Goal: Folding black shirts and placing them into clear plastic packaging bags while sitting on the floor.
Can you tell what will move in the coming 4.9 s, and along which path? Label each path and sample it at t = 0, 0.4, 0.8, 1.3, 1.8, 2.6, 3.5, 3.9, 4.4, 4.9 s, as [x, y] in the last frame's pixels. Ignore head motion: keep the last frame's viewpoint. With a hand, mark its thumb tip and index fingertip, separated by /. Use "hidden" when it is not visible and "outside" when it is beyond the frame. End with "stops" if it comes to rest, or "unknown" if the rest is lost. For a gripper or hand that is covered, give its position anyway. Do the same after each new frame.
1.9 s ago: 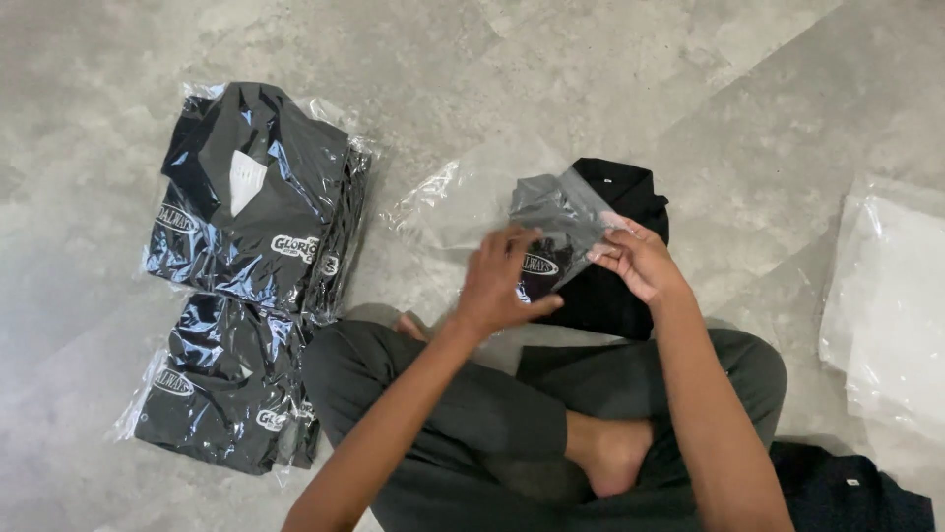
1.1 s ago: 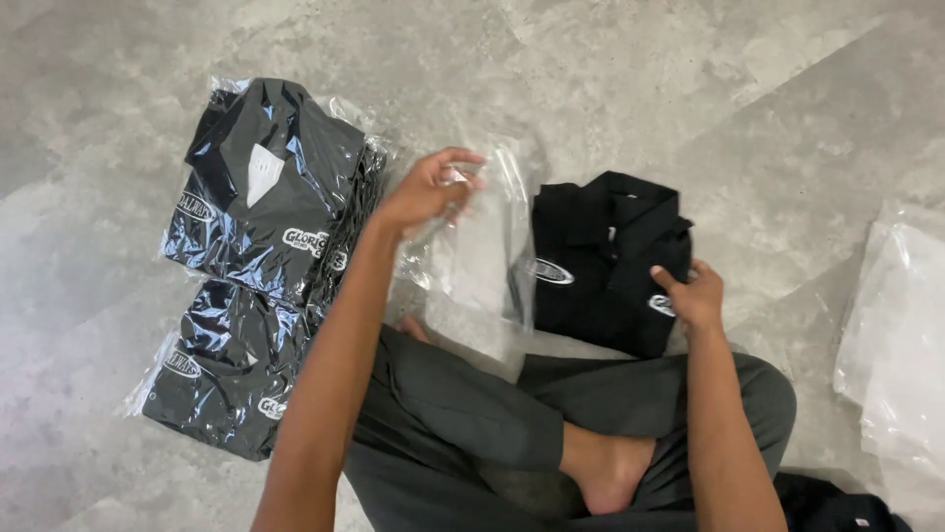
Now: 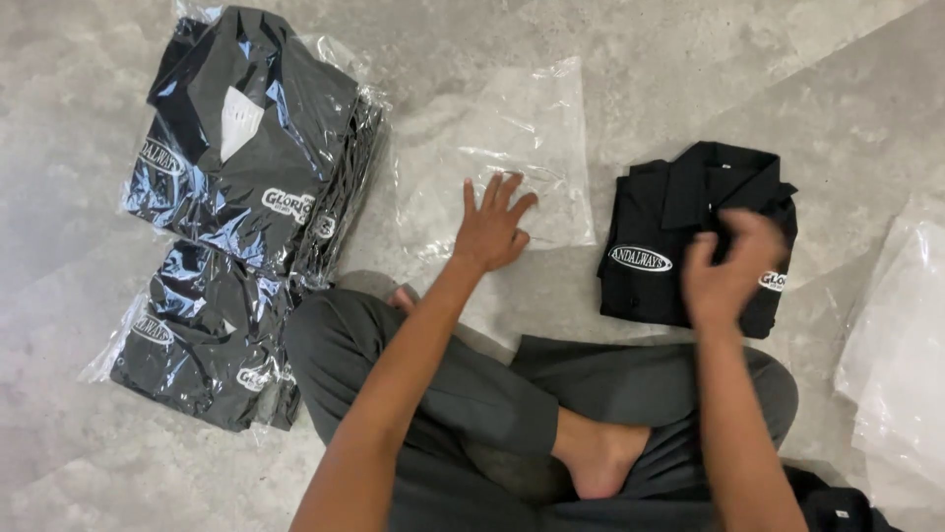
left hand: [521, 234]/[533, 199] [525, 224]/[523, 199] stops
right hand: [705, 241]/[725, 223] [563, 267]/[564, 255] [559, 258]/[565, 258] [567, 255]/[571, 257] [559, 257]/[564, 256] [542, 255]/[562, 257] [565, 250]/[573, 253] [556, 255]/[567, 256] [591, 249]/[589, 250] [570, 212]/[575, 206]

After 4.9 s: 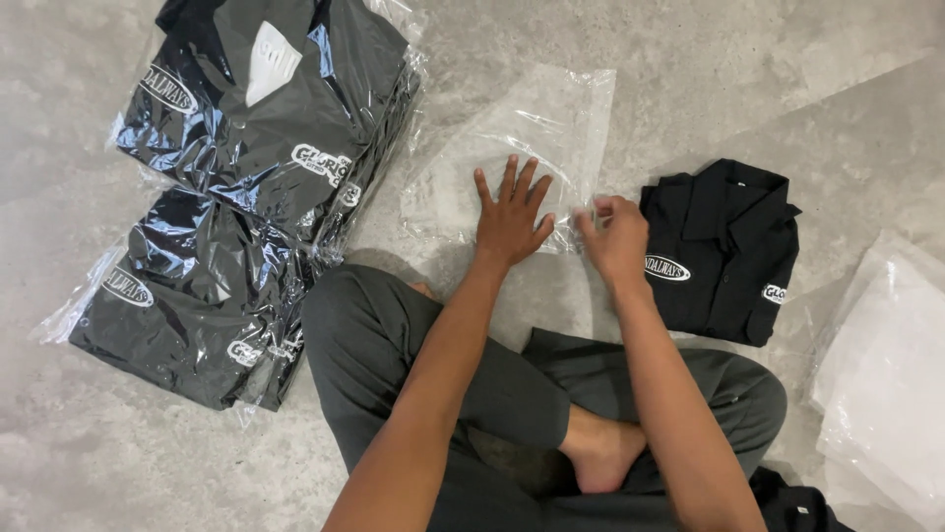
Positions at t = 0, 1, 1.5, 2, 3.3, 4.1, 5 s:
folded black shirt: [719, 254] [719, 254] [719, 254] [719, 254] [719, 254] [694, 258] [764, 201]
clear plastic bag: [514, 163] [510, 176] [509, 178] [509, 179] [518, 181] stops
left hand: [551, 216]/[548, 177] [554, 231]/[551, 194] [563, 181]/[573, 146] [563, 183]/[573, 146] [581, 170]/[601, 126] [569, 229]/[578, 190] [570, 228]/[577, 188]
right hand: [592, 212]/[596, 207] [595, 180]/[596, 184] [599, 204]/[599, 203] [612, 167]/[627, 156] [701, 183]/[701, 171] [740, 252]/[748, 254] [790, 240]/[830, 243]

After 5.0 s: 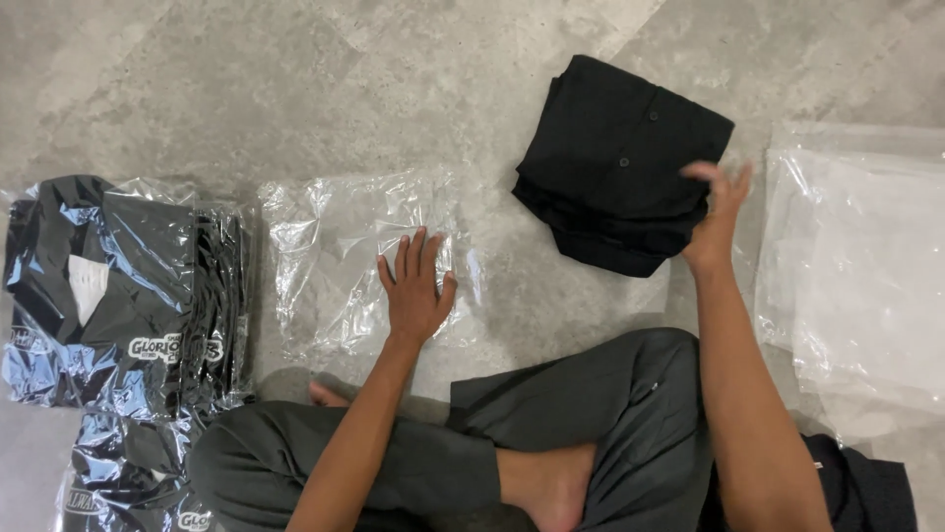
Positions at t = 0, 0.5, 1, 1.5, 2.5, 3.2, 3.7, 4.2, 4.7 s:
folded black shirt: [623, 166] [630, 166] [595, 201] [578, 216] [566, 215] [626, 210] [486, 278] [485, 294] [469, 302]
clear plastic bag: [369, 263] [387, 257] [381, 254] [381, 254] [374, 232] [390, 199] [363, 202] [339, 211] [338, 208]
left hand: [449, 277]/[438, 238] [448, 277]/[449, 253] [479, 265]/[480, 225] [533, 246]/[554, 217] [460, 280]/[437, 245] [437, 279]/[430, 273] [424, 255]/[423, 253] [412, 253]/[415, 249] [401, 238]/[400, 235]
right hand: [666, 192]/[710, 175] [650, 181]/[683, 185] [642, 208]/[654, 184] [593, 244]/[610, 202] [571, 264]/[590, 186] [620, 239]/[648, 192] [541, 318]/[521, 232] [503, 317]/[519, 232] [495, 336]/[505, 251]

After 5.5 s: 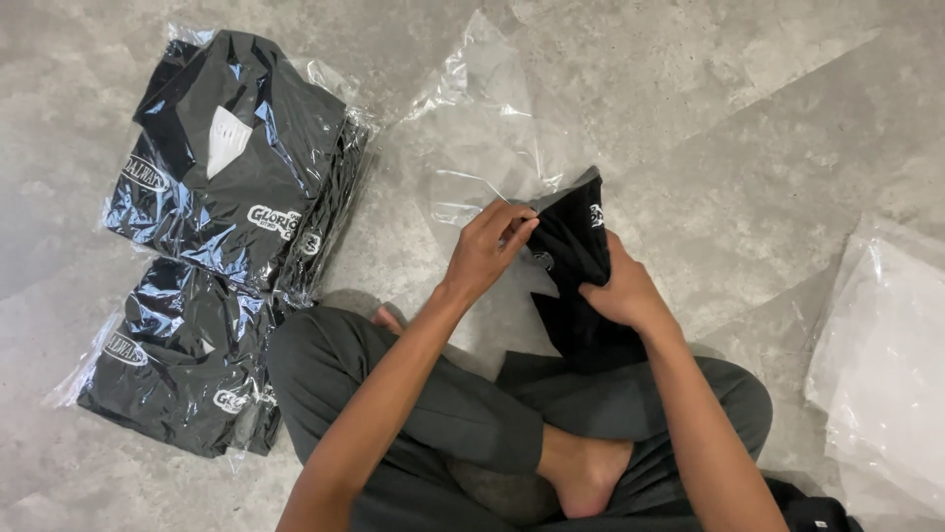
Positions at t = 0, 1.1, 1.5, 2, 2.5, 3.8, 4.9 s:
folded black shirt: [579, 269] [579, 252] [580, 251] [575, 248] [559, 207] [535, 185] [528, 130]
clear plastic bag: [495, 136] [532, 137] [534, 141] [527, 139] [522, 134] [513, 153] [521, 136]
left hand: [537, 223]/[537, 214] [535, 262]/[510, 260] [515, 251]/[517, 251] [527, 256]/[530, 255] [507, 251]/[510, 247] [512, 266]/[517, 258] [532, 271]/[536, 260]
right hand: [577, 285]/[591, 228] [579, 264]/[601, 220] [578, 261]/[599, 223] [541, 265]/[591, 219] [538, 235]/[570, 195] [533, 230]/[563, 172] [543, 143]/[560, 114]

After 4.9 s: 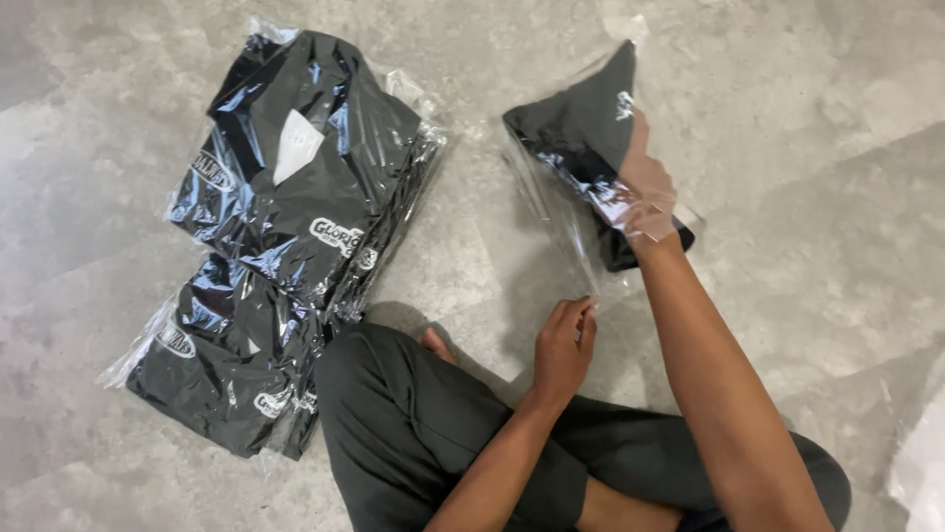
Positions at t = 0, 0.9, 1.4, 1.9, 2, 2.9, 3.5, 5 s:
folded black shirt: [596, 155] [609, 163] [615, 162] [605, 148] [604, 147] [607, 154] [603, 171] [612, 210]
clear plastic bag: [591, 163] [613, 170] [615, 174] [604, 162] [603, 161] [607, 169] [605, 186] [611, 221]
left hand: [588, 313]/[593, 302] [577, 308]/[580, 300] [594, 309]/[573, 302] [569, 314]/[572, 321] [570, 313]/[572, 320] [559, 312]/[561, 319] [538, 308]/[534, 303] [552, 307]/[560, 313]
right hand: [612, 171]/[635, 141] [661, 143]/[691, 107] [569, 233]/[613, 156] [554, 236]/[575, 147] [551, 232]/[574, 143] [664, 244]/[660, 222] [711, 283]/[712, 283] [674, 322]/[677, 325]

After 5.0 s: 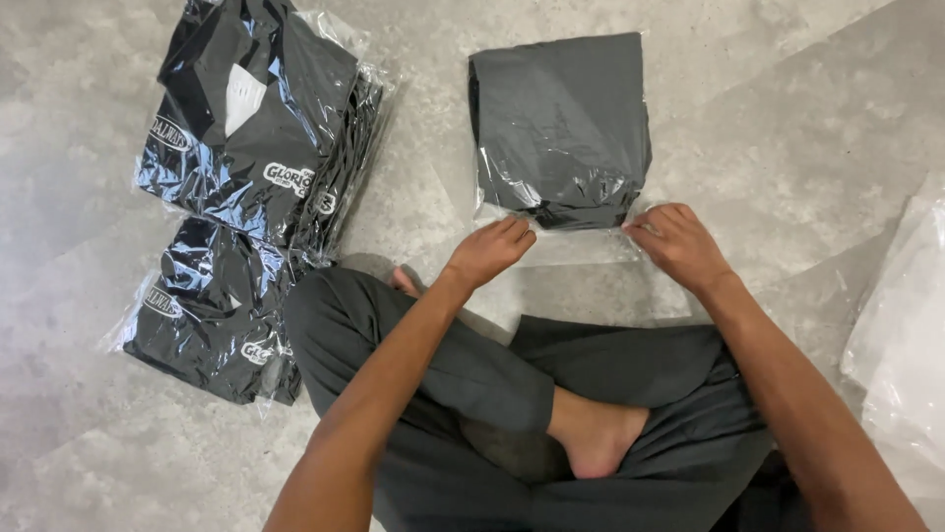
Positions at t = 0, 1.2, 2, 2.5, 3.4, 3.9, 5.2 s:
clear plastic bag: [561, 142] [558, 140] [559, 131] [555, 129] [562, 121] stops
left hand: [518, 236]/[525, 241] [483, 258]/[477, 260] [486, 205]/[469, 206] [472, 177]/[459, 174] [567, 193]/[567, 133] stops
right hand: [631, 233]/[635, 236] [654, 245]/[667, 250] [646, 202]/[655, 200] [677, 160]/[683, 155] [565, 187]/[564, 130] stops

